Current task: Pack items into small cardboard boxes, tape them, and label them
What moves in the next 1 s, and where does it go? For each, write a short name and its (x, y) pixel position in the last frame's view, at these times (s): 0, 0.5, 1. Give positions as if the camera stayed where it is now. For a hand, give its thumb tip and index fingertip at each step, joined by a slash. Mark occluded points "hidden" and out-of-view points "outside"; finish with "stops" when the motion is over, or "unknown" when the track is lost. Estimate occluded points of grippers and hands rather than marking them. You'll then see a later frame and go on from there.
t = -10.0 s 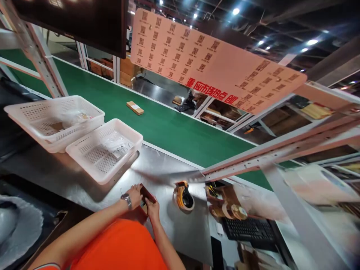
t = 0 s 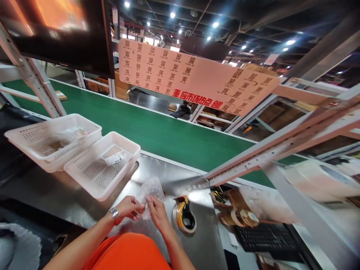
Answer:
clear bubble wrap bag: (151, 194) (145, 204) (153, 191)
left hand: (148, 206)/(139, 208) (146, 197)/(136, 207) (161, 202)/(154, 209)
right hand: (146, 198)/(143, 205) (147, 200)/(142, 208) (144, 210)/(146, 201)

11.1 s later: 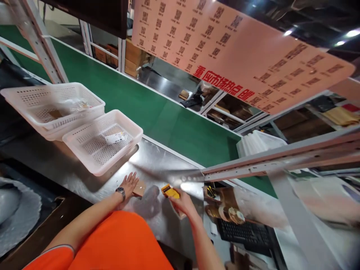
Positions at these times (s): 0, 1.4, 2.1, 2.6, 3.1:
small brown cardboard box: (139, 188) hidden (139, 177) stops
yellow and black tape dispenser: (175, 200) (173, 189) stops
white shipping label: (114, 138) (114, 138) (122, 153) (131, 170) (142, 191)

